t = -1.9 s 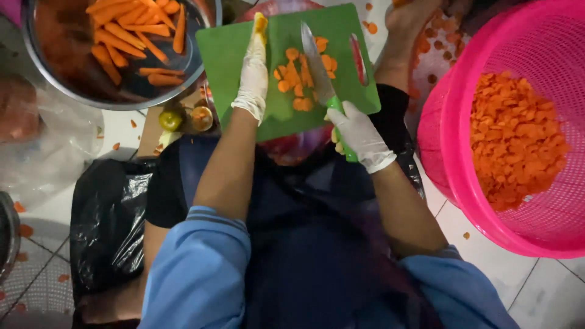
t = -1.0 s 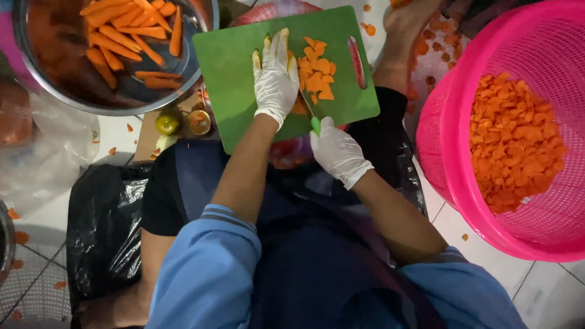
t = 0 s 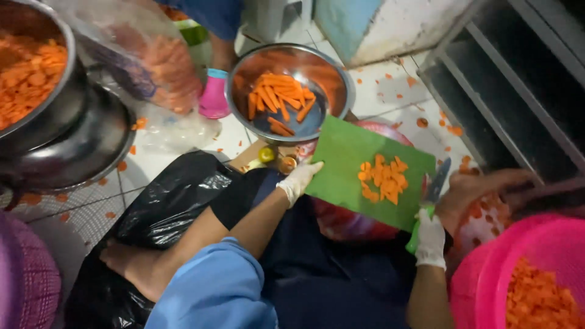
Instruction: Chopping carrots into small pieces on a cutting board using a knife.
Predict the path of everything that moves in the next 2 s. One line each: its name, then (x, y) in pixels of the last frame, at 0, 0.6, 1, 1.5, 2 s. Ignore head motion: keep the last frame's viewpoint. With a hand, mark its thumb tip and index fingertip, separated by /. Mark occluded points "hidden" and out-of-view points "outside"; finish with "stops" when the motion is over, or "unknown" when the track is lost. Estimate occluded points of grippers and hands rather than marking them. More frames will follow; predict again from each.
green cutting board: (370, 173) (474, 86) (460, 95) (327, 93) (267, 135)
green-handled knife: (429, 203) (572, 159) (494, 168) (565, 218) (325, 151)
pile of chopped carrot pieces: (384, 179) (508, 90) (487, 163) hidden hidden
left hand: (325, 165)/(316, 155) (415, 89)/(414, 66) (419, 102)/(419, 74) (258, 129)/(261, 101) (223, 172)/(219, 162)
right hand: (418, 212)/(418, 219) (536, 181)/(529, 179) (487, 176)/(482, 184) (535, 233)/(541, 226) (339, 181)/(347, 161)

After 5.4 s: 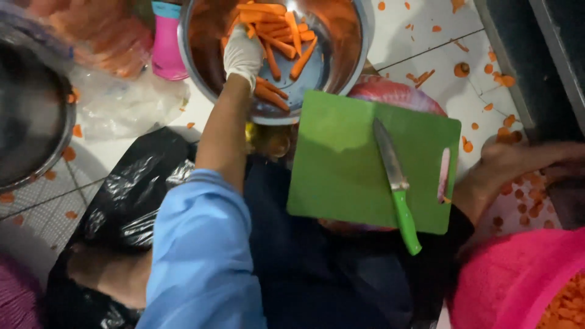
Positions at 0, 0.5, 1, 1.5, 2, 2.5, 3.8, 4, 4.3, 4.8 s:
green-handled knife: (398, 186) (398, 186) (398, 186) (398, 186) (432, 196) (502, 246) (448, 216) (450, 214) (447, 200) (488, 233)
peeled tapered carrot: hidden hidden (285, 14) (361, 111) (387, 126) (375, 136) stops
peeled carrot: hidden hidden (294, 16) (367, 129) (396, 148) (417, 188) (420, 185) (422, 184) (421, 180) (421, 176)
left hand: (251, 34)/(248, 28) (271, 42)/(256, 10) (293, 42)/(293, 24) (362, 134)/(364, 104) (392, 148)/(400, 119) (415, 198)/(428, 180) (412, 194)/(420, 176) (413, 194)/(420, 177) (415, 191)/(421, 173) (414, 184)/(421, 168)

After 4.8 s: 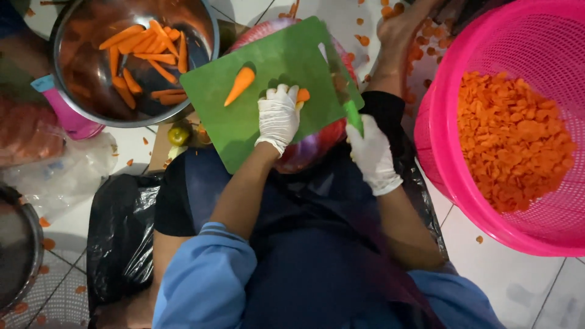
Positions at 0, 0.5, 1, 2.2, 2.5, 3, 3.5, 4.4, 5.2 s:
green-handled knife: (346, 97) (320, 110) (311, 96) (311, 95) (309, 93) (314, 102) (306, 95) (324, 94) (311, 101)
right hand: (349, 129)/(353, 121) (331, 145)/(338, 140) (322, 124)/(331, 122) (322, 121)/(329, 116) (320, 116)/(328, 113) (326, 126)/(334, 120) (314, 116)/(324, 111) (331, 119)/(340, 113) (322, 124)/(330, 122)

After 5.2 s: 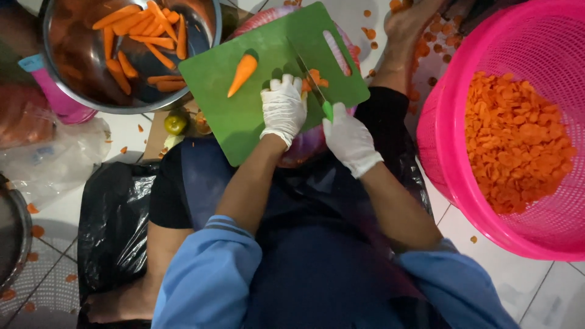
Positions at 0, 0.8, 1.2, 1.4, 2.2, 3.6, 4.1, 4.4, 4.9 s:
green-handled knife: (318, 92) (317, 89) (312, 82) (314, 89) (319, 85) (304, 77) (312, 87) stops
right hand: (327, 118)/(334, 116) (327, 118)/(336, 113) (325, 110)/(332, 108) (327, 111)/(335, 109) (327, 110)/(338, 100) (316, 106)/(324, 103) (319, 115)/(332, 108) stops

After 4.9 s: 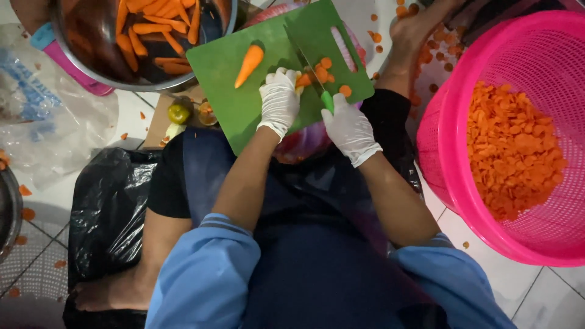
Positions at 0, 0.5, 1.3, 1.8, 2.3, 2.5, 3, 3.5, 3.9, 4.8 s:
green-handled knife: (316, 80) (313, 78) (315, 81) (314, 79) (311, 83) (307, 75) (312, 80) (304, 77) (310, 73) (312, 82)
right hand: (325, 110)/(336, 108) (320, 106)/(330, 100) (322, 109)/(334, 106) (321, 104)/(332, 98) (321, 110)/(331, 106) (316, 105)/(325, 101) (321, 108)/(332, 105) (315, 102)/(323, 97) (317, 96)/(327, 92) (318, 108)/(329, 105)

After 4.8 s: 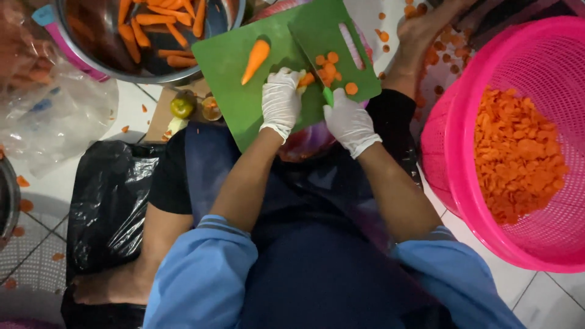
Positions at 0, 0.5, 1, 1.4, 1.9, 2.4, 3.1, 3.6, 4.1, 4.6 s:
green-handled knife: (320, 80) (314, 74) (314, 75) (315, 75) (314, 78) (313, 73) (314, 74) (312, 72) (307, 73) (307, 74)
left hand: (303, 88)/(303, 74) (298, 89)/(303, 73) (299, 90)/(302, 74) (299, 88)/(299, 75) (300, 88)/(300, 73) (300, 88)/(299, 74) (298, 87)/(297, 77) (297, 87)/(296, 79) (294, 83)/(294, 78) (296, 82)/(292, 82)
right hand: (325, 106)/(337, 103) (322, 102)/(331, 98) (323, 104)/(333, 102) (325, 104)/(334, 101) (324, 103)/(333, 98) (320, 101)/(328, 97) (321, 102)/(331, 98) (319, 101)/(329, 98) (315, 101)/(325, 97) (314, 99)/(322, 96)

